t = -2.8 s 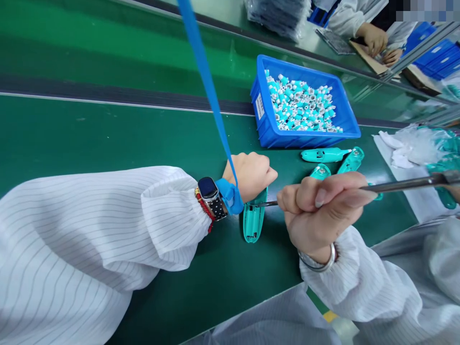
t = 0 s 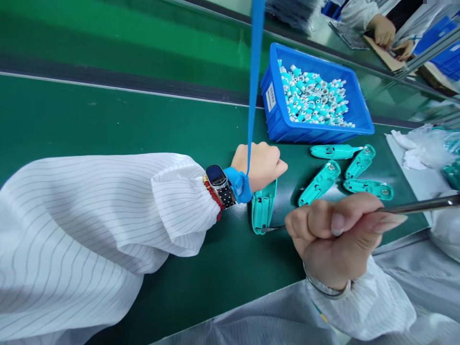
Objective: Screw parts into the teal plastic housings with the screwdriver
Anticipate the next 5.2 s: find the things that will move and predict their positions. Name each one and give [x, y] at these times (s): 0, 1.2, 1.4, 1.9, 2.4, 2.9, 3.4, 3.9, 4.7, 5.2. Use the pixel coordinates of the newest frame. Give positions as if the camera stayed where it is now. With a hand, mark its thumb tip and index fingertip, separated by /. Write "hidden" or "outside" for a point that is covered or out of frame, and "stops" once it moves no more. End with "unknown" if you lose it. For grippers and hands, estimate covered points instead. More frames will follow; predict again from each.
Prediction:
metal screwdriver: [367, 214] [333, 183] [327, 186] [360, 125] [293, 95] [345, 163] [312, 197] [302, 196] [310, 182] [313, 166]
teal plastic housing: [264, 200] [257, 183] [256, 185] [246, 180] [244, 178] [270, 219] [251, 227] [246, 216] [254, 209] [265, 196]
small teal and white part: hidden hidden hidden hidden hidden [324, 168] [299, 217] [286, 210] [290, 193] hidden
left hand: [278, 161]/[268, 165] [269, 158]/[260, 163] [269, 159]/[258, 165] [273, 142]/[246, 156] [271, 141]/[243, 153] [320, 204]/[291, 211] [285, 259]/[275, 257] [283, 242]/[267, 240] [299, 221]/[269, 225] [311, 195]/[287, 202]
right hand: [395, 214]/[352, 246] [338, 174]/[313, 195] [331, 179]/[307, 198] [335, 112]/[318, 117] [294, 103]/[296, 103] [315, 178]/[330, 170] [306, 216]/[292, 216] [287, 201]/[286, 215] [294, 182]/[282, 190] [314, 167]/[291, 170]

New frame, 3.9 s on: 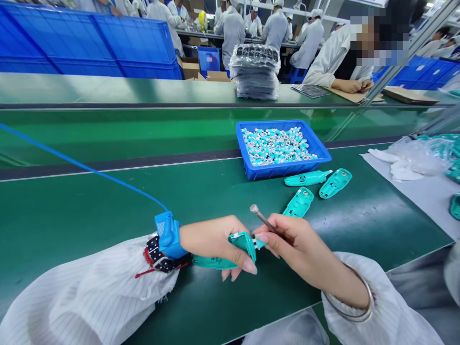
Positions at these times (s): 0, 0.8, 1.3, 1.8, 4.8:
metal screwdriver: [272, 228] [274, 214] [280, 199] [344, 176] [335, 210]
teal plastic housing: [226, 253] [232, 245] [242, 232] [313, 226] hidden
small teal and white part: [259, 242] [260, 227] hidden hidden hidden
left hand: [258, 275]/[248, 275] [270, 252]/[247, 259] [280, 226]/[265, 235] [322, 215]/[312, 188] [146, 210]/[138, 200]
right hand: [256, 234]/[263, 247] [258, 217]/[255, 224] [276, 201]/[266, 205] [334, 178]/[340, 171] [338, 193]/[325, 199]

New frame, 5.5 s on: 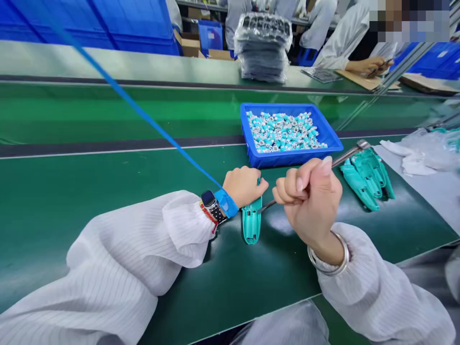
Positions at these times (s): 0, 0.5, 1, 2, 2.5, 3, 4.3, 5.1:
metal screwdriver: [313, 177] [300, 176] [292, 178] [302, 172] [319, 189] [359, 219] [277, 139] [275, 168]
teal plastic housing: [252, 211] [260, 219] [266, 223] [268, 224] [267, 222] [269, 219] [256, 198] [235, 221]
left hand: [263, 181]/[254, 186] [268, 185]/[260, 186] [266, 184]/[261, 190] [267, 182]/[260, 190] [264, 181]/[259, 188] [264, 181]/[260, 186] [263, 170]/[255, 175] [261, 198]/[264, 211]
right hand: [328, 155]/[305, 192] [311, 154]/[295, 190] [283, 179]/[269, 186] [306, 166]/[291, 182] [319, 181]/[301, 199] [385, 175]/[375, 182] [271, 142]/[276, 143] [259, 181]/[263, 177]

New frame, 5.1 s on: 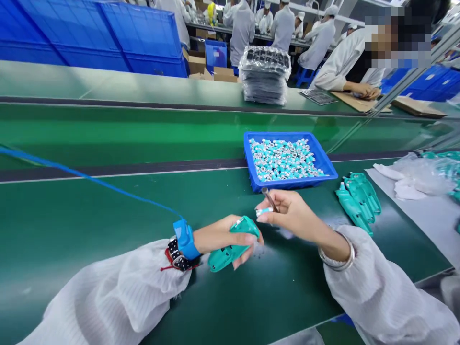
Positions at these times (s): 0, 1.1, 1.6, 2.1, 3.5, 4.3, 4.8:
metal screwdriver: [273, 205] [284, 237] [303, 225] [319, 214] [259, 199] [276, 199] [269, 208]
teal plastic housing: [234, 244] [254, 266] [333, 196] stops
teal plastic housing: hidden hidden hidden outside [243, 234] [246, 234] [246, 236]
small teal and white part: [264, 212] [269, 244] hidden hidden hidden hidden hidden
left hand: [258, 239]/[262, 246] [277, 252]/[271, 256] unknown
right hand: [257, 219]/[261, 212] [270, 233]/[275, 241] unknown

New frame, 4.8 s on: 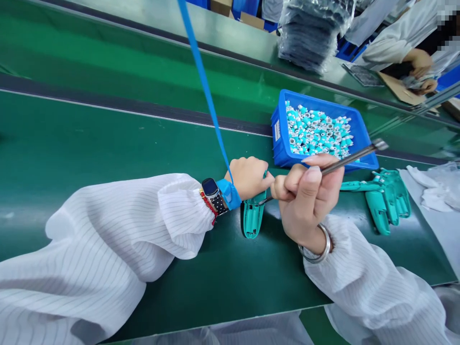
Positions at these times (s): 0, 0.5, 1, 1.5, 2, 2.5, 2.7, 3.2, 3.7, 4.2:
metal screwdriver: [320, 173] [355, 202] [325, 238] [312, 239] [344, 147] [292, 130] [294, 130] [293, 134] [336, 238] [316, 242]
teal plastic housing: [254, 207] [256, 205] [258, 205] [259, 203] [255, 201] [252, 198] [251, 209] [251, 221] [277, 247] [274, 252]
small teal and white part: hidden hidden hidden hidden hidden hidden hidden hidden [299, 247] [290, 255]
left hand: [269, 177]/[260, 179] [268, 173]/[261, 177] [270, 173]/[262, 175] [271, 172]/[264, 174] [273, 177]/[268, 175] [284, 176]/[275, 180] [289, 181]/[277, 196] [291, 191]/[276, 213] [301, 290]/[270, 260] [292, 293]/[262, 257]
right hand: [312, 168]/[309, 169] [337, 200]/[338, 200] [312, 234]/[309, 235] [288, 239]/[284, 236] [328, 143]/[317, 136] [284, 138]/[287, 135] [288, 138]/[290, 134] [292, 134]/[294, 133] [304, 259]/[294, 252] [291, 262]/[296, 257]

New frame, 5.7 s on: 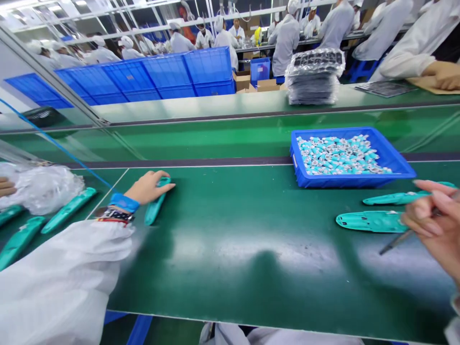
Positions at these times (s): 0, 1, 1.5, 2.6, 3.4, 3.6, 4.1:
metal screwdriver: hidden [320, 188] [317, 189] [332, 193] [334, 215] [330, 217] [324, 218]
teal plastic housing: [157, 200] [288, 223] [291, 227] stops
left hand: [177, 185]/[171, 179] [301, 198]/[292, 197] [303, 201]/[293, 201] [301, 196]/[293, 198] stops

